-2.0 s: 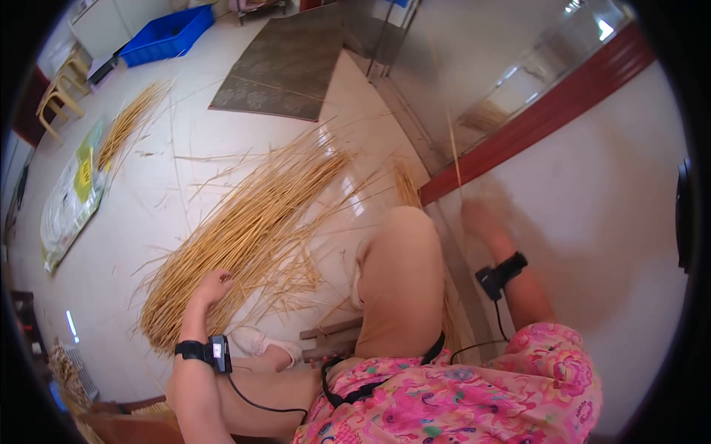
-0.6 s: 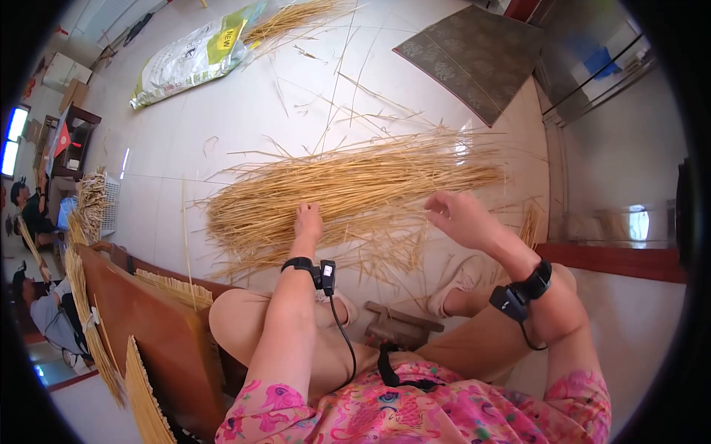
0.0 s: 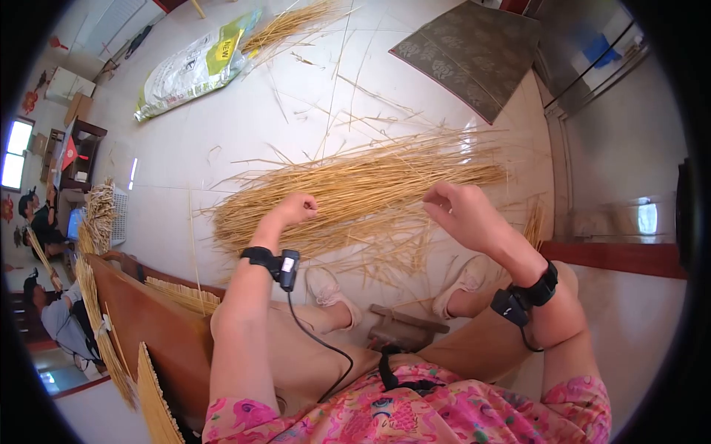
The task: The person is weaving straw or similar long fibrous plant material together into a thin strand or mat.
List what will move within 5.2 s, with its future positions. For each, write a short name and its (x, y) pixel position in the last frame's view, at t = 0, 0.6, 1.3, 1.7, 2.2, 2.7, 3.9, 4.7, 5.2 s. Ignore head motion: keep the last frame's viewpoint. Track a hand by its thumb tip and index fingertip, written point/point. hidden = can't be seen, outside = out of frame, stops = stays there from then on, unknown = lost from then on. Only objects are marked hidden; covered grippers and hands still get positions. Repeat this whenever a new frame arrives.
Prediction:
straw stalk: hidden (535, 146) (538, 136) (536, 151) (525, 130) (533, 138) (542, 150) (424, 89) (494, 113)
straw stalk: hidden (540, 142) (542, 134) (535, 158) (531, 131) (537, 137) (543, 153) (545, 126) (536, 124)
left hand: (315, 214)/(314, 211) (382, 201)/(380, 195) (409, 186)/(411, 184) (396, 167)/(398, 163) (409, 208)/(407, 201) (392, 179)/(395, 181) (403, 185)/(405, 188) (380, 172)/(380, 165) (414, 202)/(413, 199)
right hand: (430, 206)/(433, 202) (459, 170)/(453, 166) (446, 177)/(443, 177) (434, 190)/(433, 189) (444, 183)/(443, 181) (452, 174)/(451, 171) (433, 187)/(434, 185) (450, 177)/(443, 170) (434, 186)/(434, 187)

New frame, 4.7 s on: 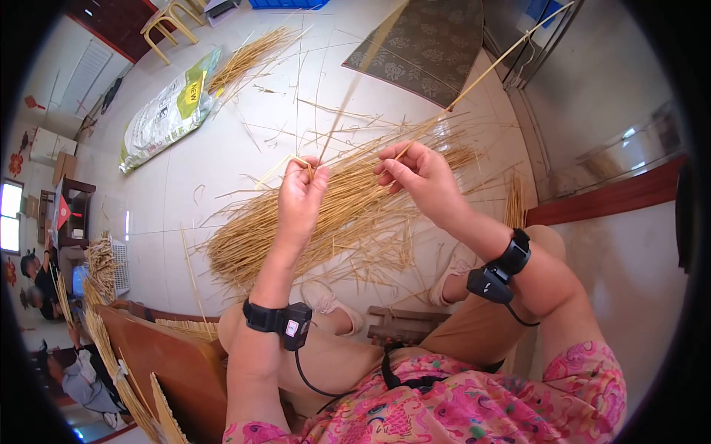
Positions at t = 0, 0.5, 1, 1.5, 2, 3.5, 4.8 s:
straw stalk: (350, 91) (420, 93) (353, 86) (377, 92) (340, 88) (356, 92) (338, 102)
straw stalk: (469, 89) (460, 91) (479, 97) (466, 93) (482, 96) (478, 94) (448, 93)
left hand: (327, 173)/(327, 167) (363, 192)/(364, 190) (339, 174)/(339, 178) (361, 196)/(363, 200) (340, 179)/(341, 184) (359, 194)/(362, 196) (331, 195)/(332, 202)
right hand: (388, 162)/(382, 158) (377, 173)/(378, 175) (382, 167)/(386, 169) (378, 174)/(381, 174) (388, 160)/(391, 161) (383, 169)/(386, 169) (394, 160)/(396, 160)

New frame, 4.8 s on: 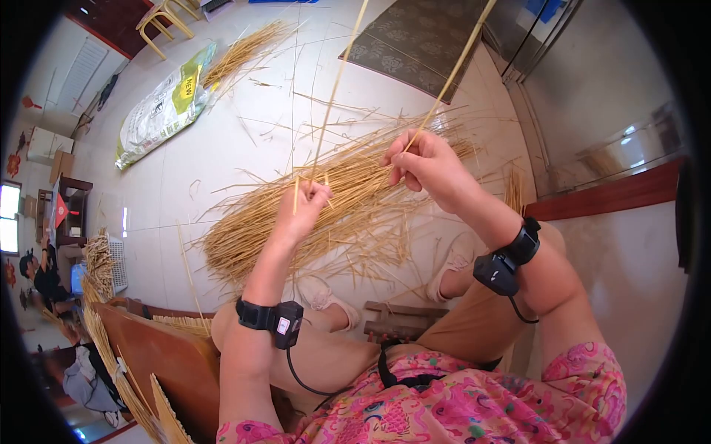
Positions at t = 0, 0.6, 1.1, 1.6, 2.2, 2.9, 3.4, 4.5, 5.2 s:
straw stalk: (333, 94) (418, 110) (436, 100) (392, 113) (408, 117) (423, 109) (446, 95) (489, 252) (453, 69)
straw stalk: (447, 85) (429, 90) (457, 106) (507, 111) (512, 140) (518, 165) (493, 148) (513, 169) (501, 98)
left hand: (326, 189)/(327, 197) (368, 231)/(360, 199) (359, 195)/(363, 195) (360, 198)/(362, 194) (358, 197)/(362, 197) (353, 188)/(357, 190) (335, 192)/(338, 196) (333, 182)/(333, 188) (311, 192)/(305, 196)
right hand: (390, 154)/(393, 154) (380, 162)/(389, 171) (374, 170)/(382, 178) (364, 190)/(373, 192) (367, 187)/(373, 191) (369, 177)/(373, 180) (369, 159)/(374, 166) (355, 188)/(359, 185) (389, 134)/(388, 142)

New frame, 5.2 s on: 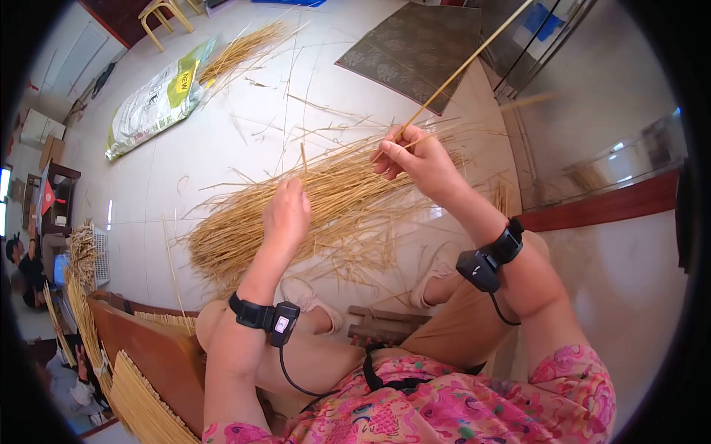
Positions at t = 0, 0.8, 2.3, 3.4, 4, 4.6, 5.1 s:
straw stalk: (450, 81) (388, 86) (469, 70) (466, 109) (459, 108) (417, 70) (413, 107)
straw stalk: (494, 111) (524, 156) (469, 65) (405, 109) (444, 116) (388, 76) (416, 100)
left hand: (302, 193)/(296, 196) (357, 187)/(362, 181) (338, 199)/(338, 208) (311, 192)/(310, 194) (311, 196)/(309, 199) (316, 181)/(319, 194) (355, 186)/(371, 195)
right hand: (385, 139)/(383, 147) (345, 208)/(351, 213) (399, 125)/(390, 142) (544, 78)/(537, 77) (521, 81)/(517, 86) (392, 219)/(380, 202) (382, 145)/(383, 156)

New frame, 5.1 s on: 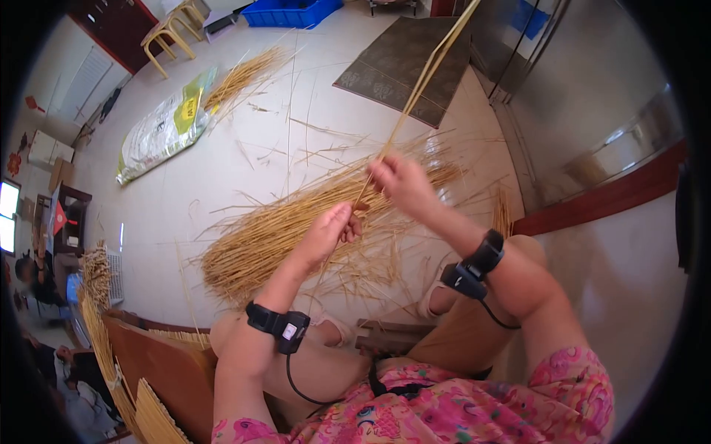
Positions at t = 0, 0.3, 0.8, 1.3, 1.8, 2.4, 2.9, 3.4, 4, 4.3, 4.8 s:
straw stalk: (398, 127) (433, 125) (415, 126) (415, 122) (408, 123) (441, 108) (463, 95) (436, 105) (455, 75) (549, 129) hidden
straw stalk: (400, 120) (435, 123) (418, 122) (418, 118) (411, 119) (445, 105) (467, 93) (439, 101) (458, 72) (549, 126) hidden
left hand: (349, 204)/(365, 212) (334, 221)/(352, 224) (351, 222)/(352, 220) (348, 219)/(347, 206) (353, 226)/(355, 217) (343, 242)/(340, 240) (334, 225)/(322, 214) (335, 223)/(337, 216) (353, 235)/(347, 239) (344, 237)/(343, 228) (340, 261)/(339, 244)
right hand: (370, 165)/(372, 175) (443, 99)/(440, 112) (407, 122)/(406, 132) (405, 125)/(402, 132) (393, 133)/(393, 139) (443, 94)/(440, 101) (459, 88)/(454, 94) (422, 111)/(420, 118) (431, 100)/(429, 105) (542, 152)/(544, 154) (509, 357)/(513, 353)

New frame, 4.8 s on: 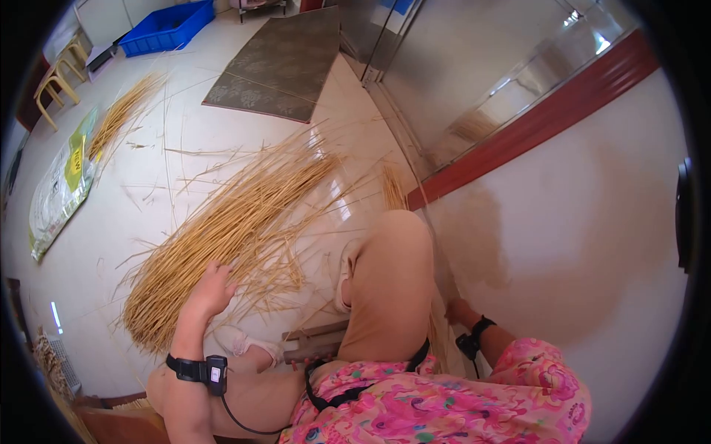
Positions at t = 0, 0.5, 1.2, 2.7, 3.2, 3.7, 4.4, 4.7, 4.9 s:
straw stalk: hidden hidden hidden (118, 288) (61, 356) (117, 149) (282, 124) (308, 122) (311, 99)
left hand: (233, 287)/(228, 269) (228, 290)/(225, 278) (208, 289)/(207, 282) (109, 298)/(107, 292) (59, 368)/(58, 366) (111, 260)/(114, 249) (211, 230)/(208, 222) (212, 231)/(212, 229) (201, 226)/(202, 226)
right hand: (448, 321)/(451, 316) (443, 339)/(446, 334) (246, 226)/(248, 228) (256, 219)/(261, 214) (253, 222)/(258, 217) (224, 211)/(220, 200) (225, 188)/(231, 196) (217, 222)/(223, 222) (222, 218)/(228, 218)

